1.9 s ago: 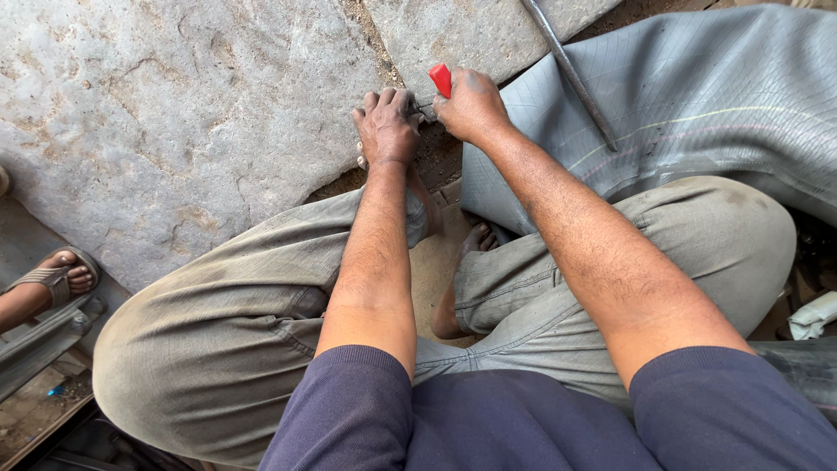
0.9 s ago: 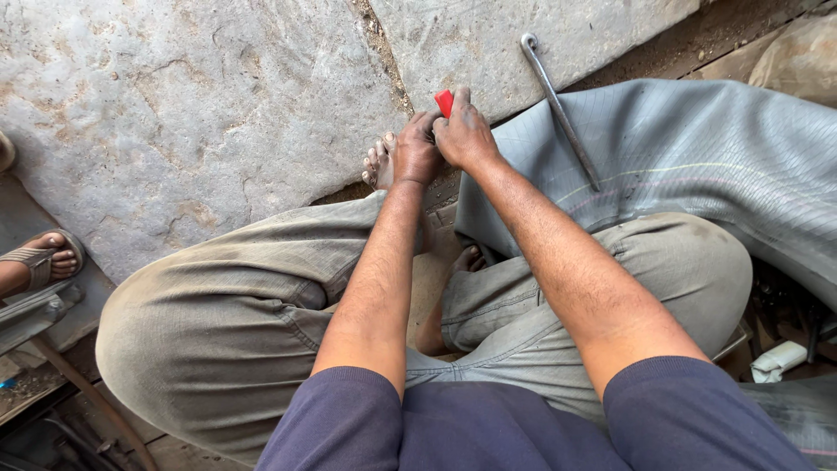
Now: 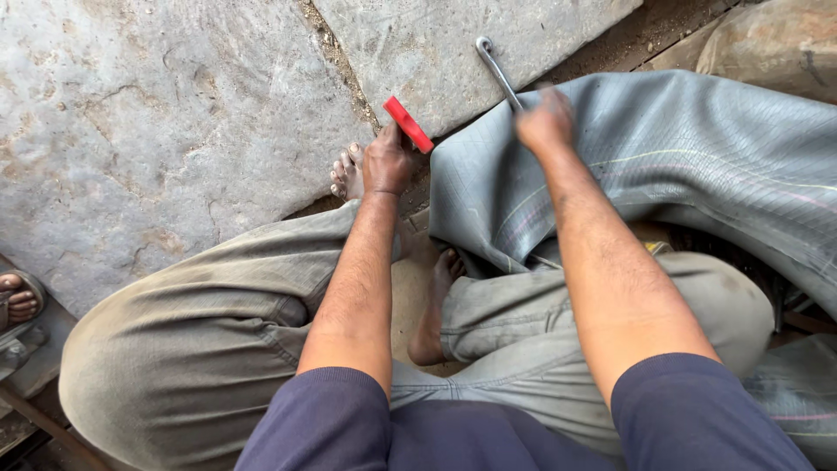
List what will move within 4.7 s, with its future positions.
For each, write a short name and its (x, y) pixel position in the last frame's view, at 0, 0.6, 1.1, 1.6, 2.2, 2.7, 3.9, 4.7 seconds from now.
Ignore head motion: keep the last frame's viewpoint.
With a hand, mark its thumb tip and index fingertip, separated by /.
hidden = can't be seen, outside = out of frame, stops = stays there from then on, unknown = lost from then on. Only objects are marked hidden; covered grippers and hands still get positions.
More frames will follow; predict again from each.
red T-handle tool: (408, 126) (402, 117) (402, 125) (399, 128) (313, 79) (419, 101) (442, 97) (448, 105)
long steel wrench bar: (518, 107) (504, 23) (425, 123) (422, 121) (472, 62) (497, 77) stops
small metal valve piece: hidden hidden hidden hidden (380, 148) hidden (392, 128) (391, 127)
left hand: (412, 136)/(406, 127) (400, 128)/(398, 120) (402, 135)/(399, 124) (397, 140)/(394, 123) (338, 81)/(341, 75) (416, 119)/(416, 108) (397, 139)/(392, 118) (396, 140)/(390, 124)
right hand: (522, 114)/(538, 90) (502, 83)/(514, 96) (455, 129)/(476, 129) (474, 122)/(475, 122) (484, 106)/(504, 108) (414, 100)/(424, 71) (438, 104)/(455, 83) (443, 106)/(455, 94)

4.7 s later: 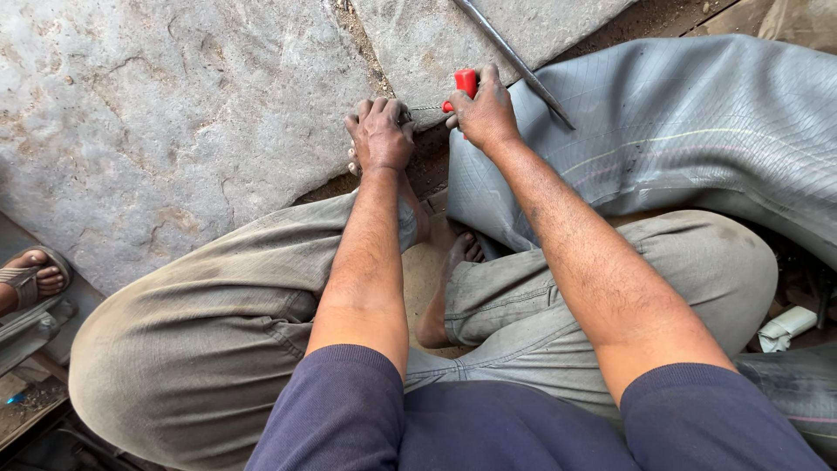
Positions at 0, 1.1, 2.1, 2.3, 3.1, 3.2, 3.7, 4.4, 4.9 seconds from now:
red T-handle tool: (463, 92) (456, 95) (447, 100) (447, 101) (435, 93) (436, 90) (418, 87) (409, 89) (398, 88)
right hand: (457, 93)/(470, 79) (452, 105)/(461, 84) (440, 113)/(455, 86) (441, 113)/(454, 85) (431, 109)/(444, 75) (432, 108)/(446, 72) (428, 109)/(428, 73) (422, 107)/(422, 70) (409, 104)/(411, 78)

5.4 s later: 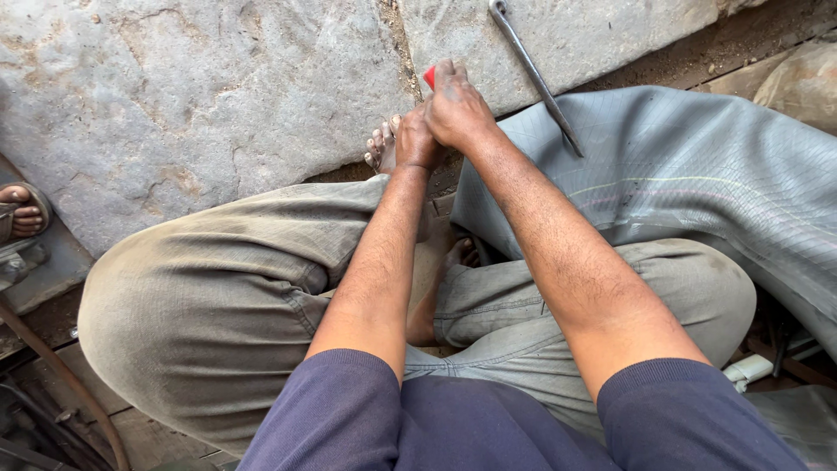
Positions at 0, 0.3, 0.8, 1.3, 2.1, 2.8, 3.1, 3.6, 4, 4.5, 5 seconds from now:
red T-handle tool: (432, 81) (428, 81) (437, 101) (437, 104) (438, 96) (429, 90) (393, 85) (436, 66) (461, 100) (513, 84) (516, 92)
long steel wrench bar: (536, 79) (536, 79) (530, 72) (510, 58) (494, 126) (497, 89) (512, 70) (543, 70) (567, 86) stops
left hand: (448, 117)/(446, 100) (450, 121)/(445, 104) (449, 104)/(441, 105) (447, 100)/(440, 99) (445, 104)/(442, 92) (438, 91)/(430, 90) (418, 80)/(419, 86) (441, 85)/(436, 78) (449, 115)/(450, 106) (450, 128)/(445, 102) (443, 125)/(442, 105)
right hand: (432, 91)/(447, 69) (430, 98)/(444, 70) (525, 80)/(544, 55) (515, 91)/(533, 91) (510, 164)/(531, 175) (514, 143)/(531, 164) (526, 122)/(544, 149) (537, 92)/(548, 75) (482, 101)/(484, 86) (498, 90)/(507, 88) (506, 102)/(509, 99)

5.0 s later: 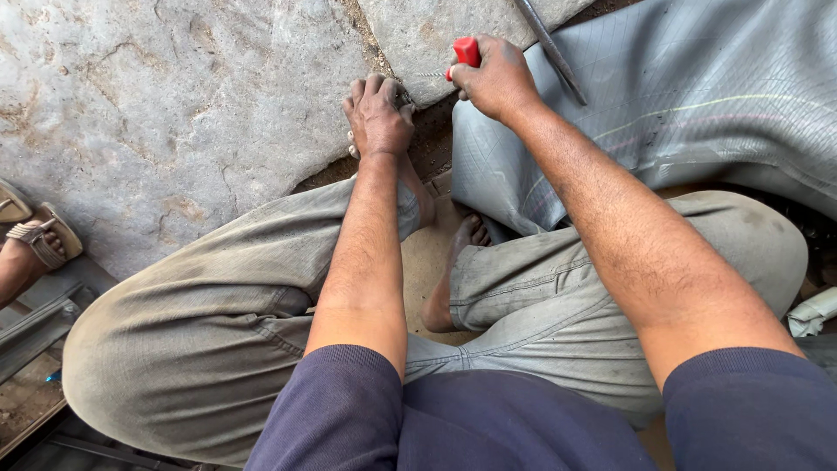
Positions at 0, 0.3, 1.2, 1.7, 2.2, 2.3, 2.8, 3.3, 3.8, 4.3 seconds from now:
red T-handle tool: (464, 59) (461, 69) (454, 73) (454, 70) (447, 81) (444, 85) (450, 87) (443, 94) (437, 95) (452, 88)
right hand: (456, 72)/(460, 68) (454, 83)/(464, 75) (449, 90)/(464, 84) (452, 87)/(465, 82) (445, 98)/(460, 92) (443, 102)/(457, 96) (442, 102)/(444, 95) (434, 109)/(443, 110) (430, 111)/(439, 110) (439, 107)/(438, 98)

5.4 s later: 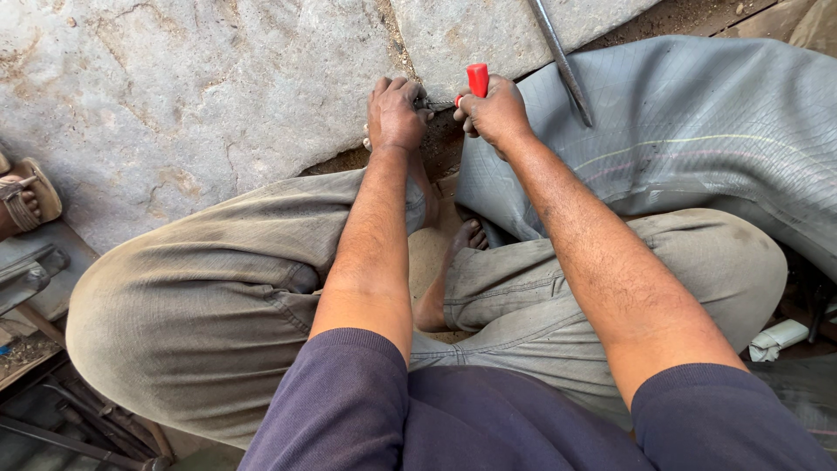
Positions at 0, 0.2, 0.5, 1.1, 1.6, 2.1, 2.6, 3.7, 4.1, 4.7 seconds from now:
red T-handle tool: (476, 88) (475, 87) (474, 89) (474, 88) (471, 86) (458, 85) (441, 81) stops
left hand: (428, 115)/(421, 100) (428, 114)/(422, 98) (430, 115)/(422, 100) (430, 114)/(422, 99) (430, 114)/(423, 98) (430, 115)/(423, 99) (427, 110)/(418, 94) (417, 104)/(415, 94) (415, 103)/(415, 94) (427, 102)/(422, 87)
right hand: (466, 103)/(463, 94) (464, 104)/(462, 95) (464, 102)/(463, 95) (462, 101)/(462, 95) (459, 100)/(459, 96) (451, 98)/(460, 92) (443, 96)/(452, 81) stops

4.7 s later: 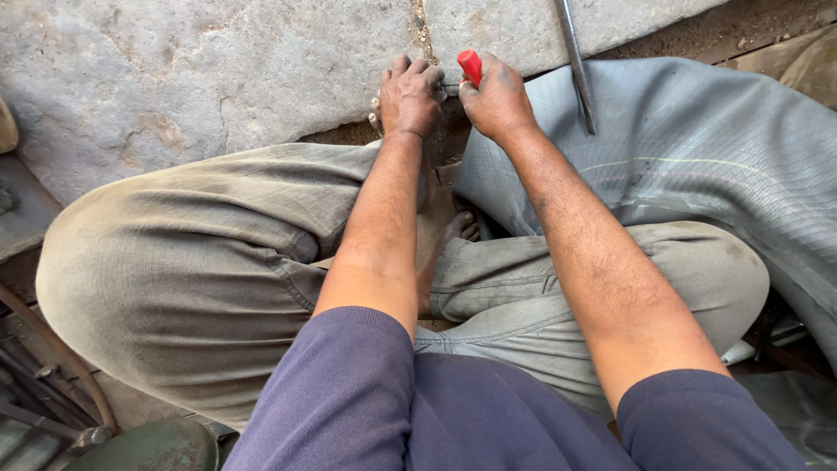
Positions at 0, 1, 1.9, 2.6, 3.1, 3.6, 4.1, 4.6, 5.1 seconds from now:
red T-handle tool: (471, 72) (479, 72) (471, 69) (466, 54) (489, 62) (494, 65) (487, 64) (490, 64) (477, 53)
right hand: (467, 85)/(475, 80) (471, 85)/(476, 80) (465, 80)/(473, 73) (464, 72)/(476, 58) (475, 77)/(479, 71) (478, 80)/(483, 72) (476, 80)/(480, 72) (476, 79)/(481, 71) (473, 75)/(475, 67)

